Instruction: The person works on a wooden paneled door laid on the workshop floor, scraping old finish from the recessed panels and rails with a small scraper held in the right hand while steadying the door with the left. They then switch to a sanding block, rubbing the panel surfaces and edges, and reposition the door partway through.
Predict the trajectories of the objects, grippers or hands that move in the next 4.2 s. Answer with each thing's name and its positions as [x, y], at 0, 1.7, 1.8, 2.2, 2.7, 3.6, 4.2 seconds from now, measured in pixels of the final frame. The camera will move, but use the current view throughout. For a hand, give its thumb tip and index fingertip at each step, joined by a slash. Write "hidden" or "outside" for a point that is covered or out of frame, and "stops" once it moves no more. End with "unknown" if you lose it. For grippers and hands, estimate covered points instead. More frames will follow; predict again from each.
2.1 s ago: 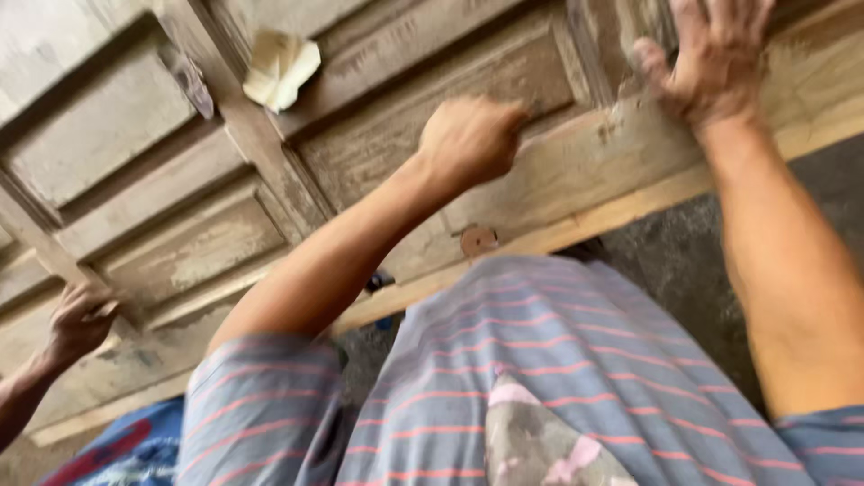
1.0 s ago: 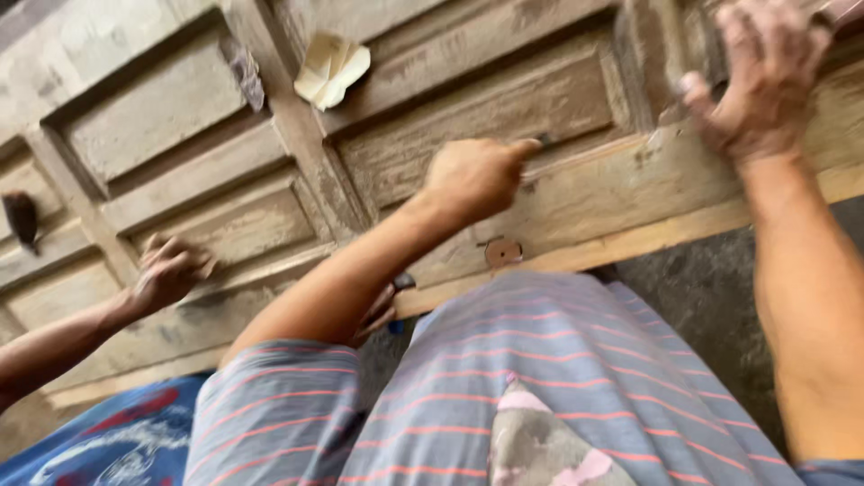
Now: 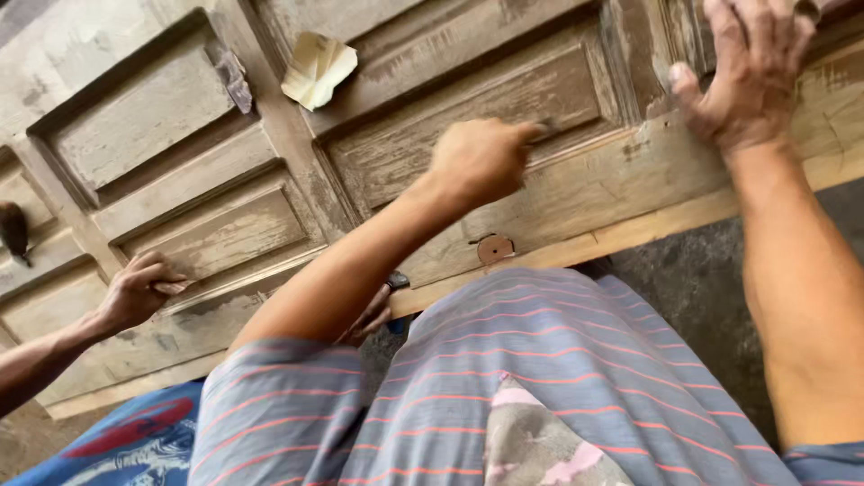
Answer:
small metal scraper with dark handle: [539, 130] [578, 135] [599, 122] [532, 135] [583, 154] [611, 207] [603, 184]
left hand: [532, 149]/[552, 129] [557, 155]/[576, 139] [564, 150]/[582, 130] [530, 167]/[518, 126] [604, 174]/[567, 140] [622, 225]/[595, 209] [654, 217]/[623, 212]
right hand: [682, 71]/[715, 15] [705, 76]/[733, 24] unknown

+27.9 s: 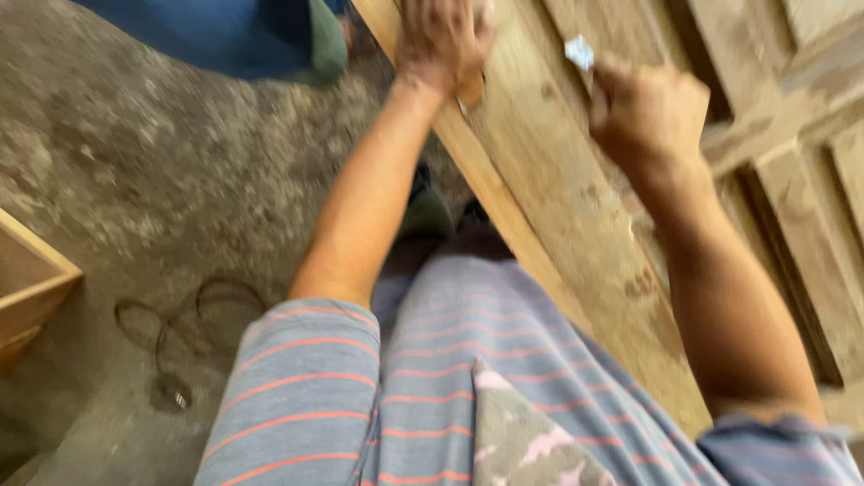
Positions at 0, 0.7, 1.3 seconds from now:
small metal scraper with dark handle: [587, 62] [607, 220] [571, 243]
right hand: [611, 102]/[606, 86] [599, 232]/[629, 202] [548, 258]/[595, 240]

